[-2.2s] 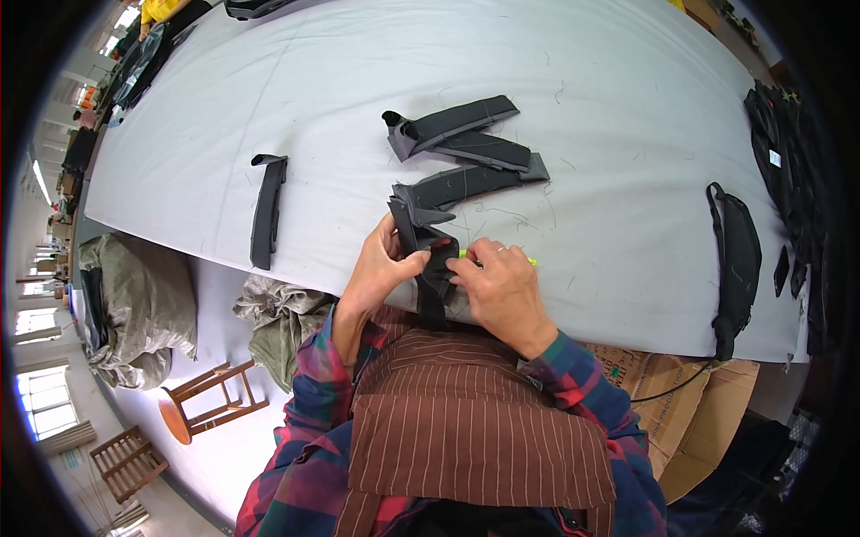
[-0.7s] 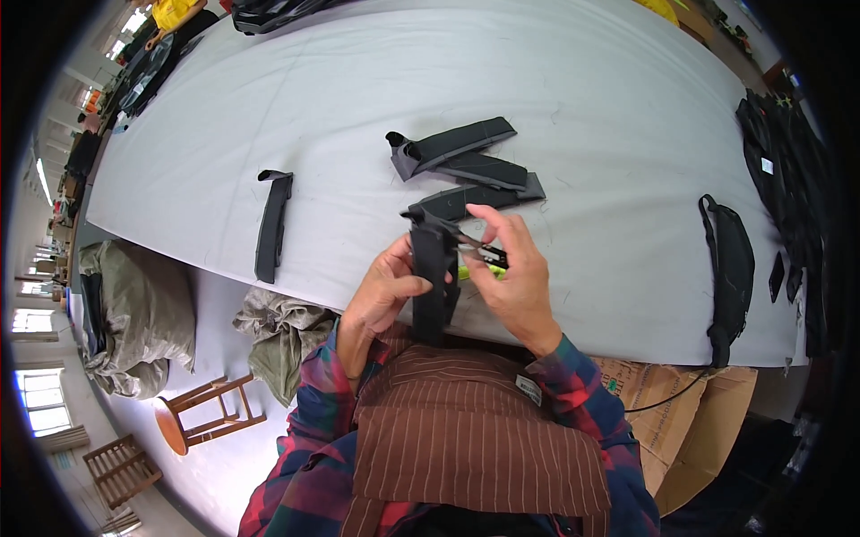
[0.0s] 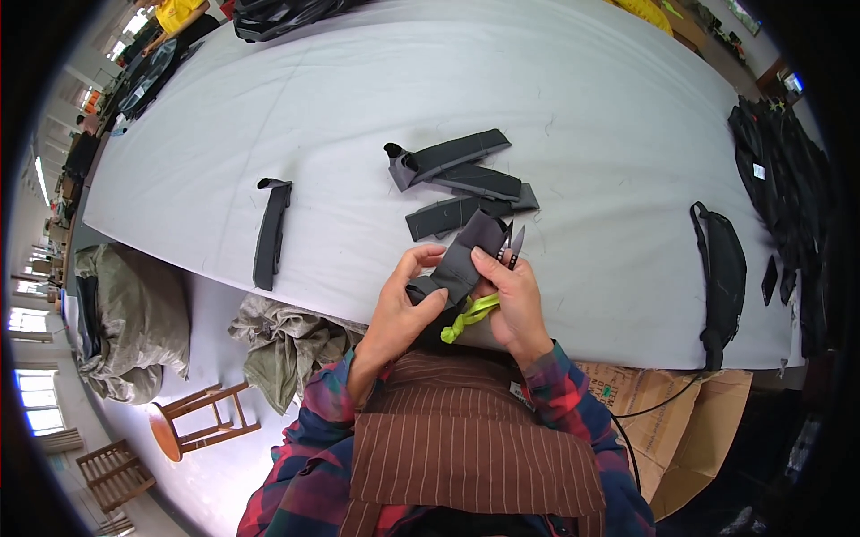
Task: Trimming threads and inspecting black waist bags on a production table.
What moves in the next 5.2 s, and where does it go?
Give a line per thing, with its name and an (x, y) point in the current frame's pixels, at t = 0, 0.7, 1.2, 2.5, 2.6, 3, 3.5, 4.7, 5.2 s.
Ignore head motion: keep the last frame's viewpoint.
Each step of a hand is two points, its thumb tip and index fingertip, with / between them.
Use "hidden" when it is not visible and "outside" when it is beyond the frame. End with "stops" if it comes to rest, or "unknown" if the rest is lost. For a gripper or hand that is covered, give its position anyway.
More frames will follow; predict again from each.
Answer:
thread snips with neon ribbon: (511, 251) (504, 250) (521, 243) (496, 272) (496, 272) (493, 273) (488, 273) (478, 234) (516, 235)
black and gray fabric strap: (460, 266) (455, 274) (470, 276) (470, 280) (471, 280) (470, 282) (471, 284) (454, 257) (486, 246)
left hand: (448, 281)/(441, 267) (435, 266)/(444, 289) (463, 298)/(469, 272) (472, 290)/(479, 257) (472, 290)/(479, 258) (471, 291)/(480, 258) (471, 291)/(479, 255) (442, 257)/(431, 218) (466, 256)/(468, 248)
right hand: (478, 248)/(475, 253) (471, 255)/(464, 255) (489, 241)/(485, 235) (503, 276)/(493, 260) (503, 276)/(492, 260) (500, 277)/(490, 264) (496, 275)/(490, 264) (472, 242)/(472, 218) (506, 231)/(508, 214)

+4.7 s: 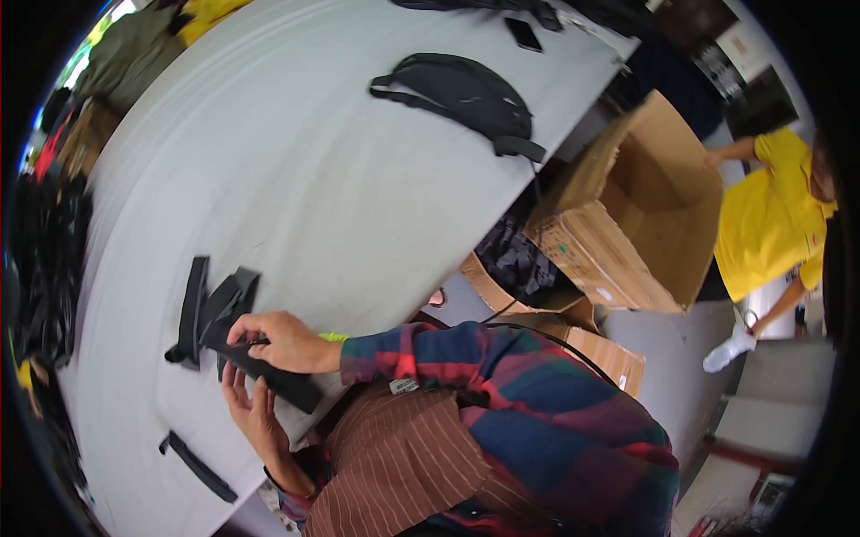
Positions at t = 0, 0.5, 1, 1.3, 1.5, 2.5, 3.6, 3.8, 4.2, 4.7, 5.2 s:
thread snips with neon ribbon: (251, 341) (266, 312) (275, 298) (274, 293) (281, 303) (285, 348) (266, 346) (267, 350) (289, 306) (280, 330) (281, 333)
black and gray fabric strap: (263, 368) (262, 343) (272, 333) (267, 331) (229, 351) (216, 375) (226, 359) (252, 378) (235, 368) (240, 363) (260, 359)
left hand: (257, 377)/(232, 359) (260, 365)/(258, 356) (284, 366)/(262, 330) (281, 362)/(261, 327) (249, 370)/(230, 346) (234, 393)/(216, 368) (238, 384)/(227, 348) (247, 390)/(237, 356) (277, 386)/(249, 364) (278, 376)/(258, 360) (243, 368)/(247, 355)
right hand: (255, 350)/(237, 339) (257, 320)/(244, 311) (263, 305)/(252, 300) (266, 303)/(250, 286) (281, 325)/(259, 298) (282, 354)/(268, 350) (260, 365)/(253, 361) (259, 371)/(258, 368) (271, 328)/(280, 331) (265, 348)/(252, 323) (271, 347)/(255, 332)

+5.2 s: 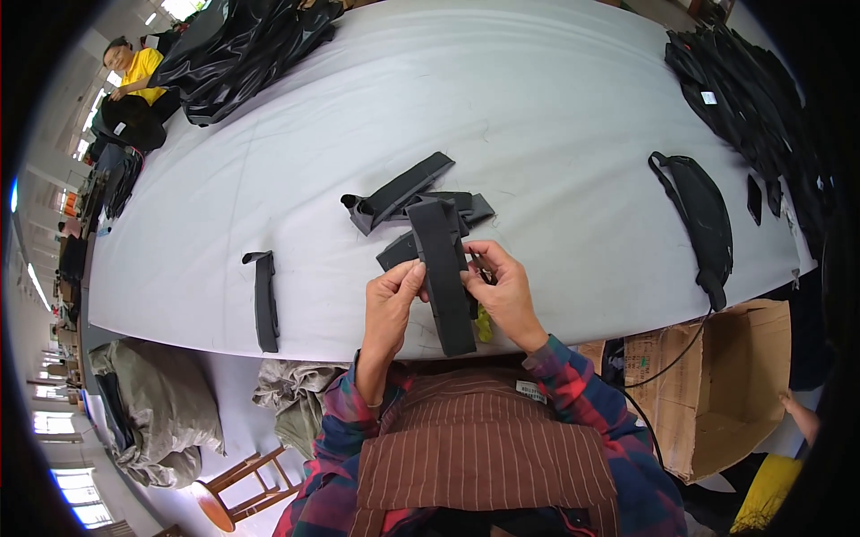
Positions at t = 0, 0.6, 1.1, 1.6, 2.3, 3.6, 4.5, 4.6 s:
thread snips with neon ribbon: (481, 271) (479, 268) (440, 269) (474, 235) (491, 245) (473, 244) (440, 250) (441, 249)
black and gray fabric strap: (443, 275) (441, 276) (439, 287) (464, 291) (457, 294) (426, 294) (408, 274) (409, 273)
left hand: (423, 270)/(431, 263) (442, 275)/(438, 264) (431, 275)/(437, 281) (429, 276)/(433, 263) (429, 286)/(443, 269) (447, 291)/(423, 258) (436, 290)/(389, 258) (437, 290)/(390, 258)
right hand: (462, 274)/(459, 252) (461, 275)/(457, 252) (448, 277)/(443, 254) (467, 241)/(473, 230) (477, 253)/(479, 229) (456, 249)/(447, 225) (450, 253)/(443, 239) (451, 253)/(444, 239)

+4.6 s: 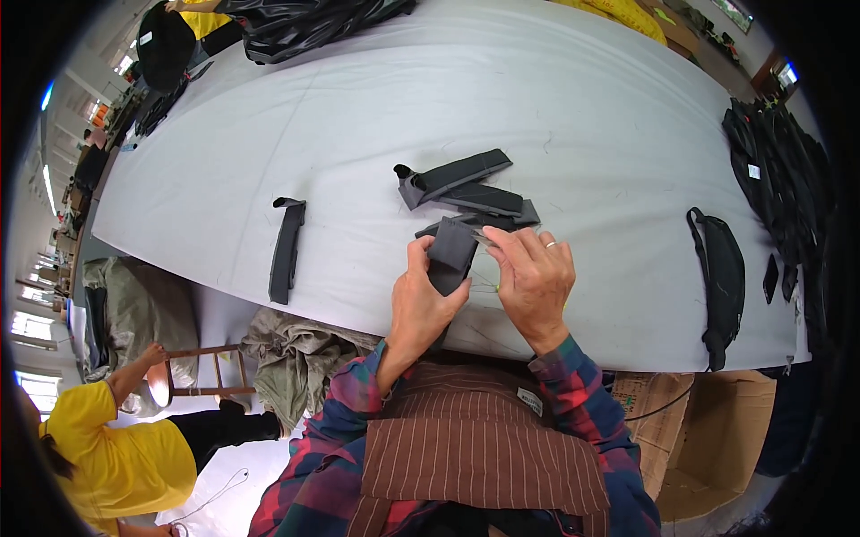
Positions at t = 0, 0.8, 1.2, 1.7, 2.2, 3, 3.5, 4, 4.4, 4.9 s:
thread snips with neon ribbon: (486, 242) (485, 261) (479, 274) (483, 276) (501, 210) (528, 262) (543, 256) (481, 244) (463, 227) (451, 226)
black and gray fabric strap: (450, 256) (430, 261) (425, 258) (407, 258) (262, 219) (248, 239) stops
black and gray fabric strap: (454, 175) (454, 175) (454, 175) (454, 175) (454, 175) (458, 176) (415, 233) (412, 241) (403, 246) (396, 246)
black and gray fabric strap: (481, 197) (481, 197) (481, 197) (481, 197) (472, 202) (472, 235) (476, 261) (454, 273) stops
black and gray fabric strap: (484, 222) (484, 222) (484, 222) (484, 222) (484, 222) (484, 213) (410, 216) stops
left hand: (468, 281)/(430, 238) (408, 235)/(411, 223) (402, 250)/(410, 218) (376, 235)/(387, 221) (267, 228)/(254, 204) (449, 196)/(441, 179) (436, 247)/(425, 217) (425, 240)/(414, 217) (414, 250)/(402, 218) (406, 255)/(390, 219)
right hand: (495, 248)/(493, 232) (471, 270)/(470, 247) (471, 282)/(464, 264) (463, 287)/(461, 268) (494, 220)/(496, 196) (514, 264)/(505, 243) (529, 261)/(520, 244) (487, 250)/(485, 237) (470, 230)/(471, 220) (424, 232)/(424, 219)

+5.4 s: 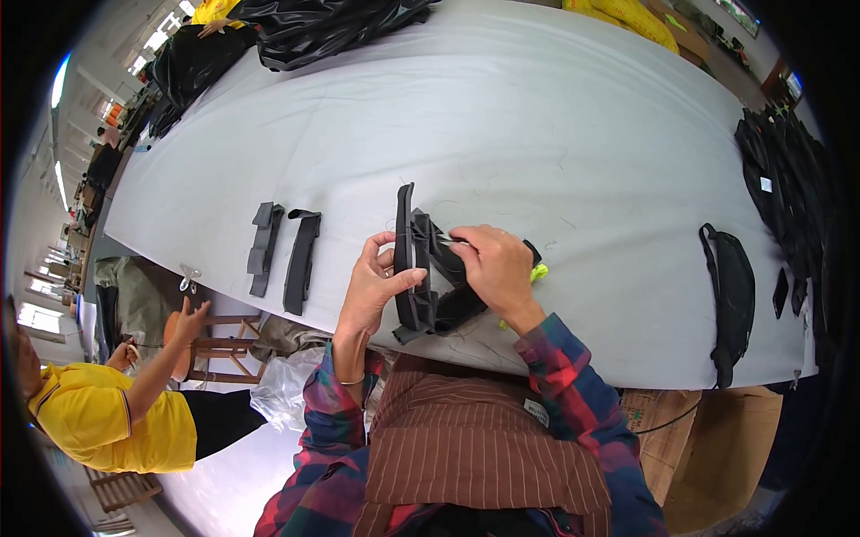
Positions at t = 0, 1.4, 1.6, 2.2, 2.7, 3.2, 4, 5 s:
thread snips with neon ribbon: (454, 242) (494, 258) (485, 265) (491, 259) (493, 302) (476, 290) (495, 291) (498, 347)
black and gray fabric strap: (407, 262) (450, 290) (453, 290) (457, 294) (445, 273) (451, 275) (450, 272) (434, 256)
left hand: (423, 271)/(402, 237) (444, 283)/(445, 259) (442, 280)/(444, 257) (444, 281)/(451, 259) (431, 280)/(435, 243) (439, 296)/(438, 242) (433, 297)/(435, 235) (458, 290)/(413, 230)
right hand: (459, 244)/(459, 235) (494, 262)/(496, 253) (494, 269)/(493, 260) (498, 263)/(500, 254) (493, 305)/(494, 291) (485, 293)/(486, 283) (495, 291)/(498, 284) (485, 350)/(477, 337)

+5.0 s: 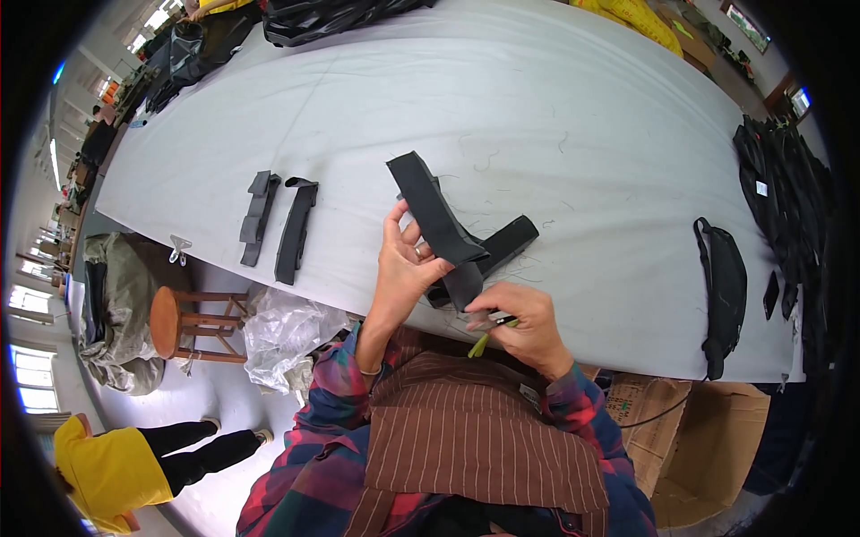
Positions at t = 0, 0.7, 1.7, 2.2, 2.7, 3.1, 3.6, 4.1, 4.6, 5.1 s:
thread snips with neon ribbon: (494, 320) (512, 270) (535, 224) (524, 233) (499, 254) (497, 241) (495, 257) (499, 250) (507, 240) (491, 258)
black and gray fabric strap: (435, 222) (437, 218) (472, 240) (454, 235) (464, 244) (472, 243) (466, 252) (468, 225) (465, 235) (477, 237)
left hand: (457, 260)/(413, 200) (457, 262)/(410, 196) (449, 253)/(463, 249) (450, 241)/(454, 234) (455, 245)/(458, 235) (470, 263)/(468, 245) (474, 271)/(472, 246) (461, 280)/(455, 269) (443, 270)/(445, 262) (453, 268)/(439, 261)
right hand: (481, 323)/(474, 308) (495, 278)/(500, 257) (504, 219)/(504, 224) (506, 236)/(514, 220) (494, 259)/(497, 248) (496, 247)/(499, 235) (486, 256)/(486, 241) (484, 246)/(486, 248) (497, 243)/(499, 231) (488, 261)/(488, 250)

